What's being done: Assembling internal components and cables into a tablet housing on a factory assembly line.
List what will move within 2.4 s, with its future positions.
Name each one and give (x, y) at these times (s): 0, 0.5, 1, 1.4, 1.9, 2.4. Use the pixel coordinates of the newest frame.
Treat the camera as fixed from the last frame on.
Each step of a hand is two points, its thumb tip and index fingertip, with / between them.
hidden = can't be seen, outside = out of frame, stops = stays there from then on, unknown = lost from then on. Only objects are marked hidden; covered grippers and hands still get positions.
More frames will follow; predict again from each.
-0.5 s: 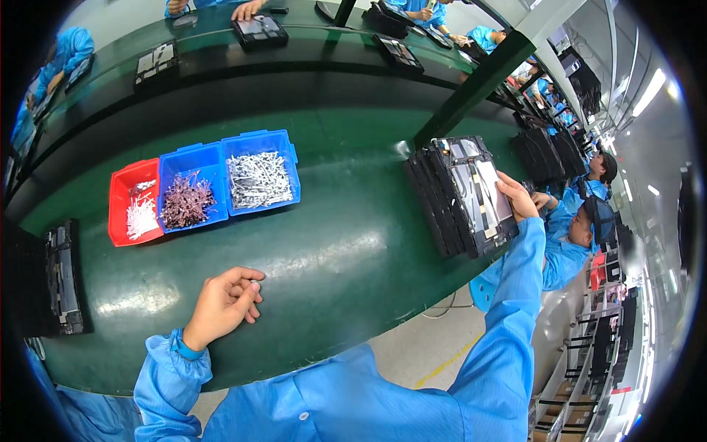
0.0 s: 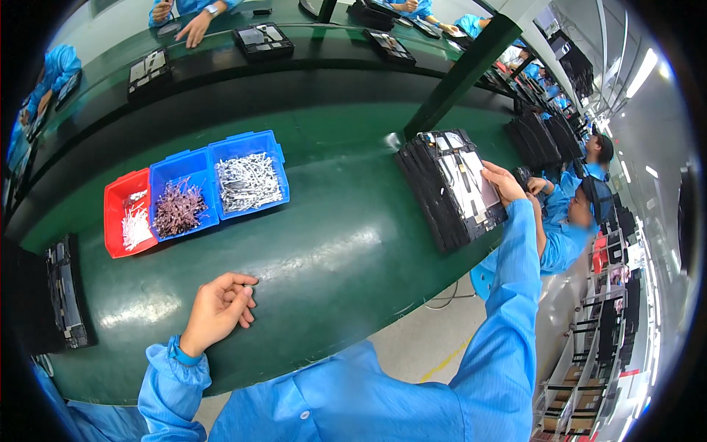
black tablet housing with silver internals: (466, 183) (466, 182) (452, 177) stops
left hand: (248, 290)/(254, 284) (250, 293)/(255, 287) (267, 307)/(268, 298) unknown
right hand: (483, 168)/(475, 161) (478, 171)/(474, 162) (462, 170)/(463, 155) (322, 155)/(321, 157) (314, 155)/(314, 159) (320, 155)/(320, 157)

